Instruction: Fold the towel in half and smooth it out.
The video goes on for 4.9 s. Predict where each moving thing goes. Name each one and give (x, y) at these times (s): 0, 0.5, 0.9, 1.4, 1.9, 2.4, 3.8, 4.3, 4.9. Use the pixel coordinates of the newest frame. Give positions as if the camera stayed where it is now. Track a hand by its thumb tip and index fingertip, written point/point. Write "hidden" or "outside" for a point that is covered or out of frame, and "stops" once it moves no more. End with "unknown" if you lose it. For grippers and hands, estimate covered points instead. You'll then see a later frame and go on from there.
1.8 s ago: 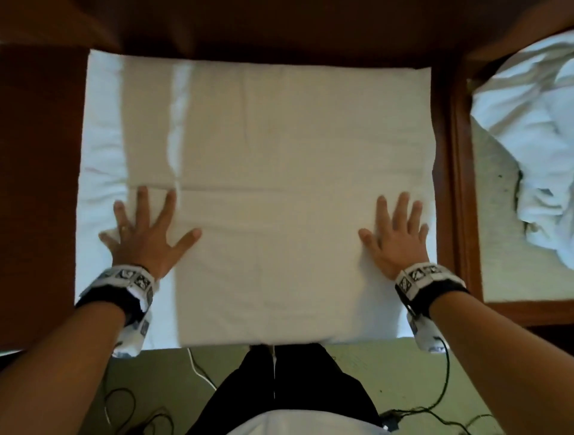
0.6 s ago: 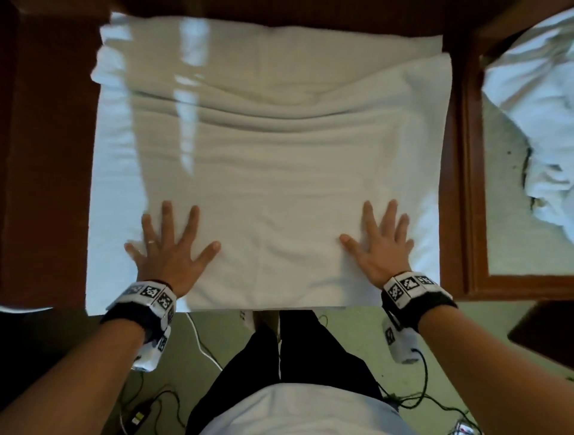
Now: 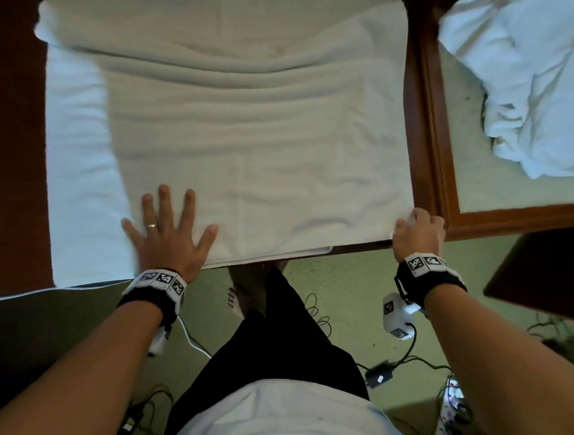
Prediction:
white hotel towel with gold lettering: (231, 130) (220, 130) (219, 126) (223, 129) (227, 133) (227, 132) (229, 138) (234, 115) (244, 142)
left hand: (212, 230)/(191, 198) (213, 227)/(189, 195) (213, 229)/(191, 196) (213, 228)/(189, 194) (213, 230)/(189, 197) (208, 233)/(180, 197) (205, 241)/(177, 203) (190, 196)/(155, 158) (164, 298)/(186, 250)
right hand: (406, 222)/(411, 218) (247, 167)/(249, 152) (322, 230)/(330, 215) (393, 201)/(390, 207) (392, 245)/(396, 225) (317, 197)/(319, 184) (387, 239)/(393, 239) (333, 173)/(343, 144) (378, 258)/(351, 231)

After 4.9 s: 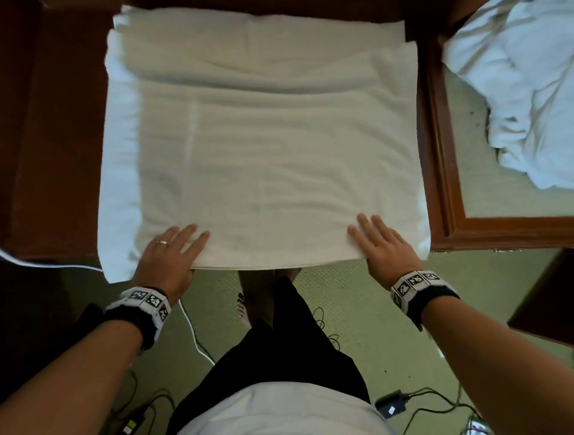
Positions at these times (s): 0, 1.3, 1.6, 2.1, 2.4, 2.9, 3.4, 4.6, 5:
white hotel towel with gold lettering: (262, 144) (267, 130) (267, 140) (264, 140) (262, 138) (266, 144) (268, 144) (274, 161) (267, 182)
left hand: (179, 278)/(203, 235) (151, 144)/(144, 120) (200, 200)/(184, 172) (243, 208)/(217, 165) (245, 204)/(218, 162) (166, 176)/(136, 159) (206, 79)/(194, 75) (164, 125)/(150, 120) (178, 254)/(180, 226)
right hand: (382, 255)/(357, 229) (383, 126)/(380, 112) (357, 187)/(368, 161) (292, 194)/(292, 163) (363, 162)/(377, 140) (335, 183)/(343, 158) (344, 85)/(343, 74) (395, 98)/(405, 105) (398, 226)/(394, 214)

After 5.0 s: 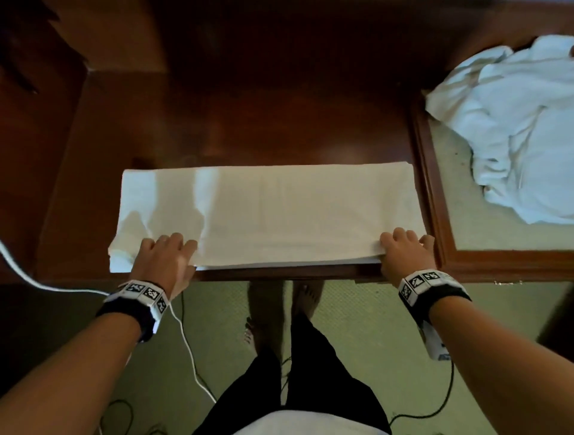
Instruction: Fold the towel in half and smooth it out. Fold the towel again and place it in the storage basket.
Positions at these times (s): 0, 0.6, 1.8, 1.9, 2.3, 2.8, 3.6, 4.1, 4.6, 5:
white hotel towel with gold lettering: (267, 215) (270, 215) (265, 214) (263, 212) (255, 208) (299, 178) (313, 183) (326, 176) (320, 180) (321, 179)
left hand: (183, 281)/(187, 254) (156, 266)/(173, 239) (248, 234)/(235, 205) (246, 230)/(234, 200) (242, 222)/(231, 192) (252, 213)/(241, 192) (227, 201)/(236, 187) (265, 206)/(275, 193) (267, 226)/(263, 214) (291, 229)/(286, 216)
right hand: (389, 257)/(385, 246) (367, 263)/(351, 237) (327, 229)/(336, 204) (365, 226)/(377, 204) (400, 216)/(410, 201) (430, 125)/(438, 121) (284, 248)/(279, 226) (340, 239)/(344, 228) (310, 249)/(319, 245) (315, 227)/(315, 230)

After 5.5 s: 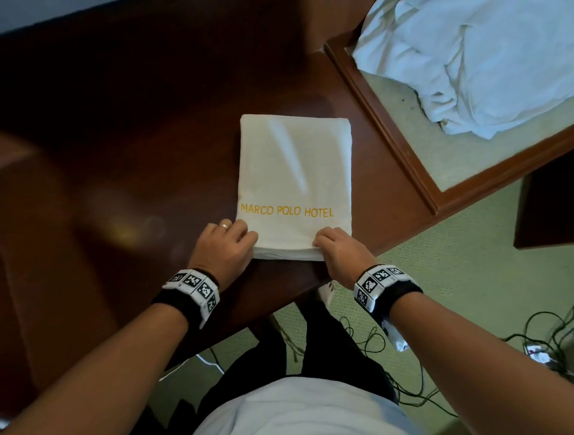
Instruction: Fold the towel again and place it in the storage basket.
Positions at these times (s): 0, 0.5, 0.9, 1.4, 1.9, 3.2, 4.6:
white hotel towel with gold lettering: (294, 186) (295, 190) (296, 190) (309, 182) (497, 113) outside outside
left hand: (244, 246)/(244, 243) (265, 262)/(254, 261) (271, 214)/(245, 216) (287, 190)/(266, 184) (497, 89)/(458, 84) outside outside
right hand: (327, 255)/(318, 251) (327, 244)/(334, 246) (330, 214)/(352, 211) (344, 193)/(362, 201) (543, 110)/(543, 125) outside outside

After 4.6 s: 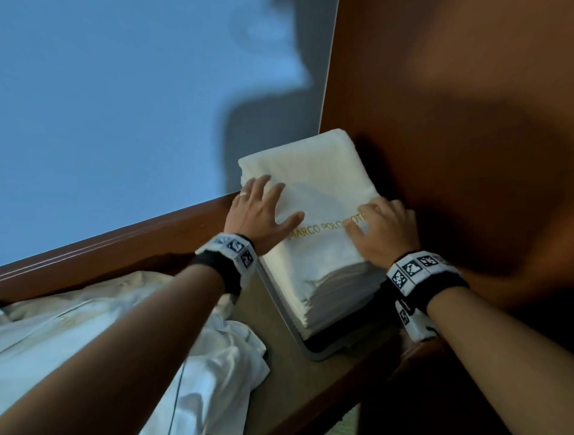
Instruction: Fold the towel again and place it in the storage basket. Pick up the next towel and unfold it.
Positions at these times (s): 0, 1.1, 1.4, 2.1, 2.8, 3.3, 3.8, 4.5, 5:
white hotel towel with gold lettering: (314, 204) (294, 197) stops
white hotel towel with gold lettering: (99, 332) (99, 332) (99, 332) (63, 408) outside outside outside outside outside
left hand: (302, 211)/(281, 181) (183, 241)/(173, 231) (16, 339)/(12, 337) outside outside unknown
right hand: (347, 220)/(360, 213) (319, 238)/(328, 233) (234, 280)/(245, 276) (77, 319)/(95, 301) (14, 295)/(4, 293) outside unknown

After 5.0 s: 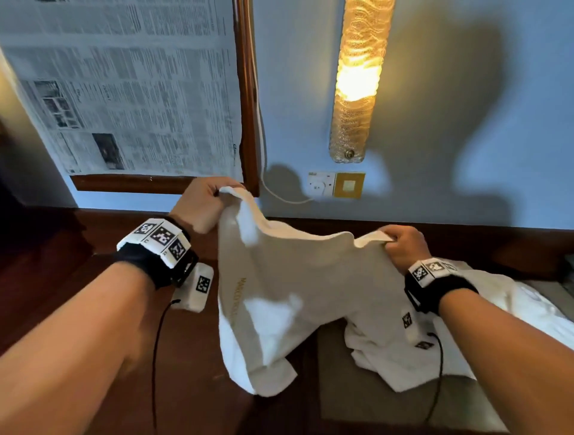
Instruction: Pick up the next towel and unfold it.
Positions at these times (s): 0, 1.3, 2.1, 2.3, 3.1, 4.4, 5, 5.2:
white hotel towel with gold lettering: (305, 283) (305, 309) (299, 318) (290, 317) (265, 333) (229, 314) (230, 339) (232, 349)
left hand: (231, 199)/(249, 198) (205, 204)/(213, 249) (250, 237)/(250, 305) (225, 217)/(241, 251) (108, 272)/(93, 328) outside outside outside
right hand: (386, 246)/(373, 241) (254, 313)/(268, 322) (305, 302)/(322, 327) (358, 379)/(369, 411) (249, 381)/(276, 410) unknown

